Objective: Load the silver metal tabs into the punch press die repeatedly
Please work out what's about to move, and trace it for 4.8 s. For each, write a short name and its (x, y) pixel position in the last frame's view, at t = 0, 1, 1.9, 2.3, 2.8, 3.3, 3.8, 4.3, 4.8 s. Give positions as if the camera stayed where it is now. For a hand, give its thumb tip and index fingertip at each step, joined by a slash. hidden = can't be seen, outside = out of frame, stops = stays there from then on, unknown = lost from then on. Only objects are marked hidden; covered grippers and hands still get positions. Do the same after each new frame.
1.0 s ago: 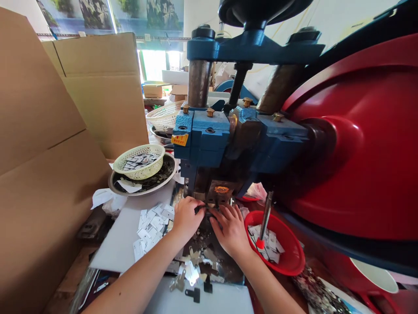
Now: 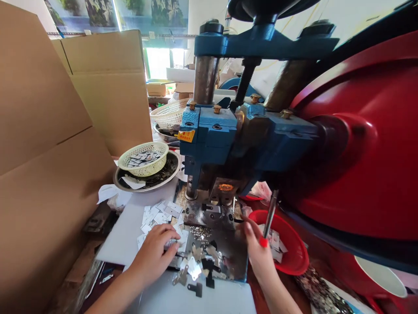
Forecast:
white rectangular metal plate: (182, 240) (182, 239) (193, 231) (208, 208) stops
left hand: (176, 243)/(180, 240) (180, 244)/(183, 232) (188, 227)/(189, 221) (205, 208)/(206, 205) (206, 204)/(208, 197) (193, 235)/(196, 236) (208, 254)/(209, 250) (209, 255)/(208, 257) (200, 231)/(204, 232)
right hand: (248, 223)/(238, 216) (214, 236)/(211, 238) (214, 209)/(213, 210) (219, 209)/(217, 207) (220, 207)/(219, 204) (233, 229)/(230, 227) (228, 235)/(224, 231) (227, 231)/(225, 229) (217, 208)/(215, 209)

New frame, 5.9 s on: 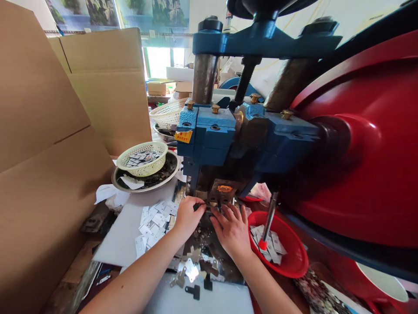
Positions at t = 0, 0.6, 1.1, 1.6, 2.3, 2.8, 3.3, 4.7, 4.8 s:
white rectangular metal plate: hidden hidden (180, 240) (181, 239) (190, 240) (189, 239) (192, 237) (208, 206) (208, 206)
left hand: (203, 204)/(204, 203) (185, 212)/(188, 211) (180, 253)/(182, 231) (183, 236)/(185, 225) (190, 241)/(193, 223) (189, 242)/(191, 239) (188, 244)/(192, 243) (197, 220)/(210, 209) (197, 221)/(211, 210)
right hand: (213, 216)/(211, 209) (261, 240)/(245, 231) (249, 231)/(239, 223) (246, 217)/(245, 221) (214, 235)/(211, 239) (211, 211)/(210, 208) (217, 220)/(213, 212) (215, 207)/(213, 205) (216, 206)/(214, 206)

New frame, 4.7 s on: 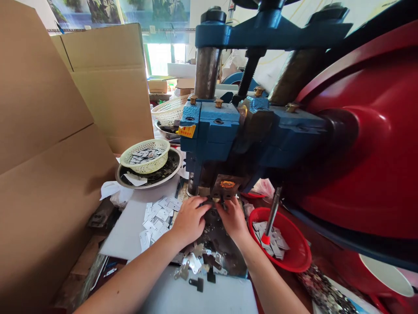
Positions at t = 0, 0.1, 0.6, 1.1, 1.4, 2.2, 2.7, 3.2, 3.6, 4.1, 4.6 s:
left hand: (200, 216)/(213, 205) (200, 217)/(214, 206) (199, 215)/(211, 207) (198, 216)/(211, 206) (197, 216)/(210, 206) (213, 250)/(216, 245) (212, 250)/(213, 246) (212, 241)/(217, 243) (203, 216)/(207, 215) (203, 202)/(206, 202) (202, 201)/(206, 201)
right hand: (218, 203)/(216, 202) (219, 203)/(216, 203) (218, 202)/(214, 200) (216, 203)/(212, 199) (216, 203)/(212, 202) (234, 232)/(229, 228) (227, 230)/(223, 223) (225, 211)/(222, 211) (216, 208)/(212, 205) stops

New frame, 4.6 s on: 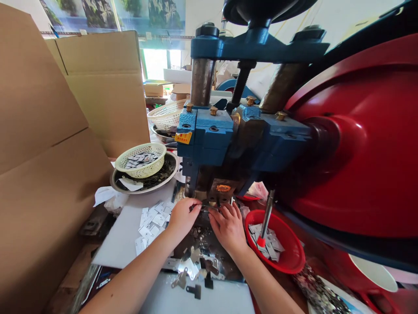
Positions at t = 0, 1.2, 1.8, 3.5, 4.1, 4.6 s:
white rectangular metal plate: (208, 204) (208, 204) (208, 204) (208, 204) (233, 214) hidden
white rectangular metal plate: (171, 263) (171, 263) (171, 263) (171, 263) (169, 268) (190, 237)
left hand: (199, 204)/(202, 204) (197, 206)/(201, 205) (204, 204)/(206, 203) (166, 267)/(172, 255) (172, 261)/(173, 264) (186, 240)/(188, 229)
right hand: (211, 213)/(208, 210) (213, 213)/(210, 209) (215, 214)/(210, 208) (264, 239)/(249, 225) (238, 210)/(238, 212) (210, 240)/(207, 244)

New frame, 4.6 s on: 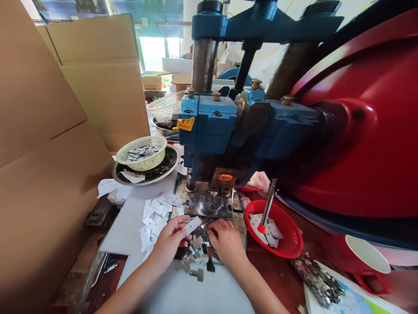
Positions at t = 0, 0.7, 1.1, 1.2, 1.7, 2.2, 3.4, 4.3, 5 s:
white rectangular metal plate: (191, 226) (183, 222) (185, 235) (185, 234) (197, 227) (203, 228) (210, 195) stops
left hand: (188, 228)/(189, 219) (186, 227)/(186, 214) (185, 230)/(185, 221) (185, 231)/(186, 221) (191, 223)/(191, 220) (196, 233)/(195, 226) (194, 200)/(197, 195) (180, 247)/(185, 240) (189, 229)/(193, 229)
right hand: (211, 228)/(208, 232) (214, 227)/(211, 229) (215, 223)/(213, 226) (216, 215)/(214, 217) (216, 205)/(211, 199) (216, 230)/(209, 230) (222, 200)/(221, 197) (226, 218)/(222, 212) (224, 210)/(221, 209)

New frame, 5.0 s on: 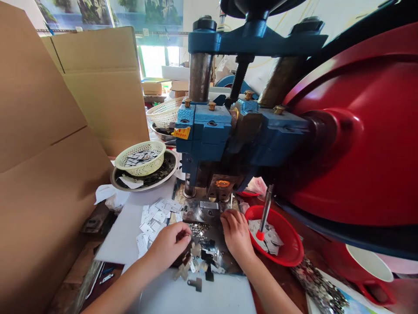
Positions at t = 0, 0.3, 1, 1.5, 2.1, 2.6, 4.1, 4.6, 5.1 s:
left hand: (188, 235)/(191, 236) (193, 214)/(195, 212) (199, 207)/(200, 206) (200, 205)/(202, 204) (198, 200)/(200, 200) (205, 200)/(205, 201) (199, 215)/(202, 209) (177, 239)/(182, 232) (184, 274)/(191, 268)
right hand: (223, 215)/(220, 215) (212, 202)/(211, 204) (211, 208)/(209, 204) (211, 212)/(211, 203) (214, 211)/(209, 204) (216, 211)/(211, 205) (266, 235)/(248, 227) (257, 227)/(244, 217) unknown

